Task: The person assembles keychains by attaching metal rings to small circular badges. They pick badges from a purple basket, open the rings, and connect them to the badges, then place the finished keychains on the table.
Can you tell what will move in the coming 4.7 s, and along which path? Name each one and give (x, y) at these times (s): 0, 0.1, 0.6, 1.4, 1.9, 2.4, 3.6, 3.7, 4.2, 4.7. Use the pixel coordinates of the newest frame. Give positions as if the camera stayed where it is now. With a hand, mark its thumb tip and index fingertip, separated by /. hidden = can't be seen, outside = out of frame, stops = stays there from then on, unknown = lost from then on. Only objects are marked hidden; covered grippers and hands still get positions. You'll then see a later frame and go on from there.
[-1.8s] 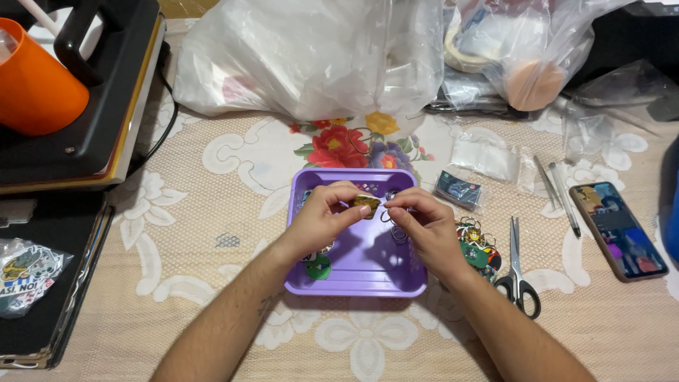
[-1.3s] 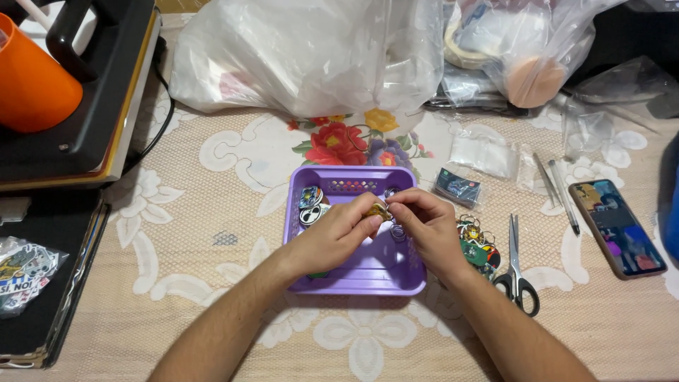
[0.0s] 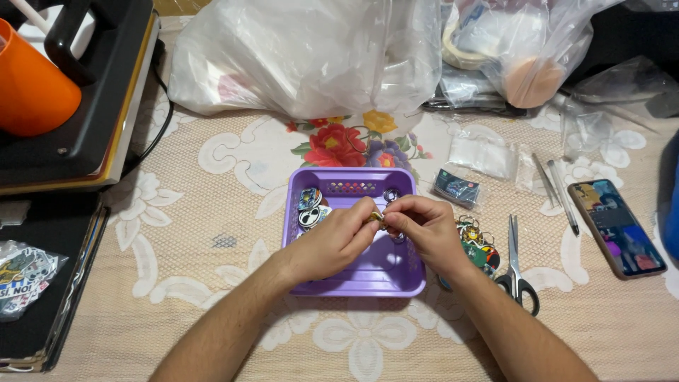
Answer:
yellow cartoon badge: (375, 218) (374, 218) (374, 227) (353, 222) (366, 220) (366, 218) hidden hidden (495, 249) (495, 249)
left hand: (379, 223)/(369, 231) (380, 226)/(366, 230) (378, 232)/(365, 234) (379, 226)/(381, 222) (380, 223)/(382, 221) (379, 225)/(382, 219) (360, 204)/(365, 193) (358, 206)/(364, 194) (349, 207)/(352, 204) (339, 218)/(348, 203)
right hand: (386, 214)/(386, 213) (385, 216)/(385, 215) (384, 218)/(383, 218) (386, 215)/(385, 214) (384, 215)/(383, 213) (385, 218)/(383, 214) (481, 230)/(478, 226) (476, 236)/(471, 232) (541, 174)/(547, 166) (506, 182)/(514, 162)

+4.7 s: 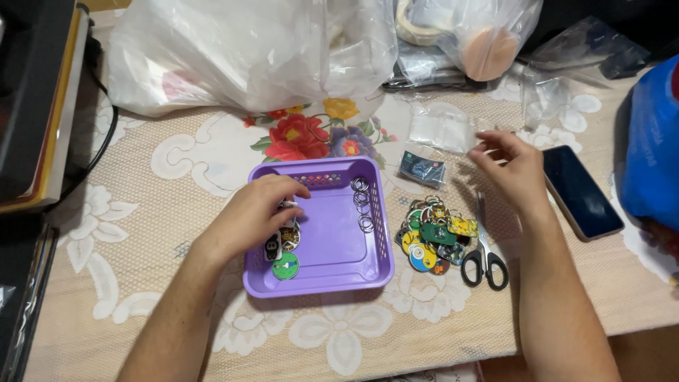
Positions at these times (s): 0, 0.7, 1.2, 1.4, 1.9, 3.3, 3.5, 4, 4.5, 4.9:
round grey and white badge: hidden hidden (304, 212) (321, 218) (338, 223) (343, 228) (345, 229) (345, 231) (342, 235) (357, 238)
metal key ring: hidden hidden hidden (350, 226) (359, 222) (362, 229) (363, 230) (364, 234) (361, 236) (365, 227)
left hand: (301, 214)/(309, 197) (286, 233)/(297, 219) (309, 231)/(313, 206) (334, 235)/(327, 217) (341, 224)/(347, 219) (350, 229)/(355, 230) (351, 230)/(357, 231) (352, 234)/(355, 232) (356, 244)/(341, 237) (351, 242)/(348, 242)
right hand: (468, 158)/(474, 138) (359, 222)/(357, 225) (340, 224)/(335, 222) (355, 224)/(349, 210) (362, 218)/(362, 209) (365, 220)/(366, 220) (366, 222)/(366, 223) (367, 224)/(367, 226) (363, 226)/(364, 229) (366, 217)/(366, 217)

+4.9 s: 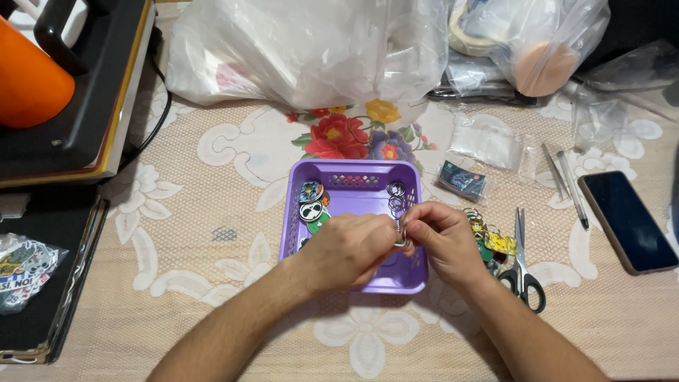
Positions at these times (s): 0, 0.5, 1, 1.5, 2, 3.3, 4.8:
round grey and white badge: (399, 242) (389, 240) (386, 236) (379, 227) (384, 224) hidden hidden
black and white skull badge: (311, 212) (311, 212) (311, 212) (311, 212) (311, 212) hidden (364, 219)
left hand: (393, 244)/(389, 244) (401, 240)/(399, 239) (400, 240)/(400, 235) (397, 238)/(396, 227) (395, 241)/(396, 228) (316, 214)/(319, 210) (384, 222)/(383, 216)
right hand: (405, 222)/(404, 222) (402, 225)/(401, 224) (399, 224)/(398, 225) (399, 227)/(398, 226) (410, 213)/(410, 222) (399, 221)/(400, 223) (391, 212)/(392, 191)

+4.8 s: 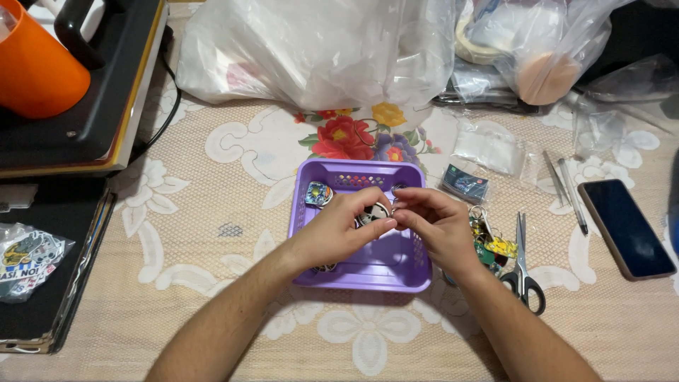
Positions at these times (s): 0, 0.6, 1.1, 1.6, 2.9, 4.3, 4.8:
black and white skull badge: (375, 215) (380, 217) (387, 219) (391, 215) hidden (384, 217) hidden
metal key ring: (394, 211) (397, 213) (398, 215) (402, 216) (398, 227) (401, 219) (441, 194)
left hand: (393, 220)/(392, 214) (397, 221)/(392, 216) (395, 218)/(391, 216) (399, 214)/(398, 217) (399, 238)/(394, 233) (397, 225)/(401, 216) (385, 221)/(391, 192)
right hand: (398, 211)/(399, 192) (399, 213)/(397, 203) (402, 212)/(398, 205) (406, 210)/(403, 202) (407, 216)/(400, 213) (398, 215)/(395, 218) (439, 193)/(436, 202)

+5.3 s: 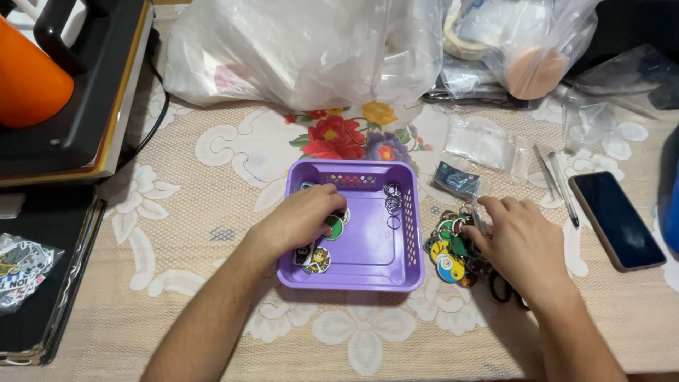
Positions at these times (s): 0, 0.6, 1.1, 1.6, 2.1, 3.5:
round green badge with white rim: (332, 226) (337, 226) (357, 201) (364, 219) (369, 216) (370, 225)
left hand: (327, 235)/(337, 217) (341, 235)/(342, 221) (365, 206)/(376, 196) (383, 225)/(383, 222) (380, 222)/(383, 209) (377, 234)/(372, 224)
right hand: (464, 226)/(484, 207) (391, 212)/(394, 209) (385, 216)/(384, 198) (385, 212)/(386, 195) (391, 211)/(390, 199) (391, 216)/(387, 214)

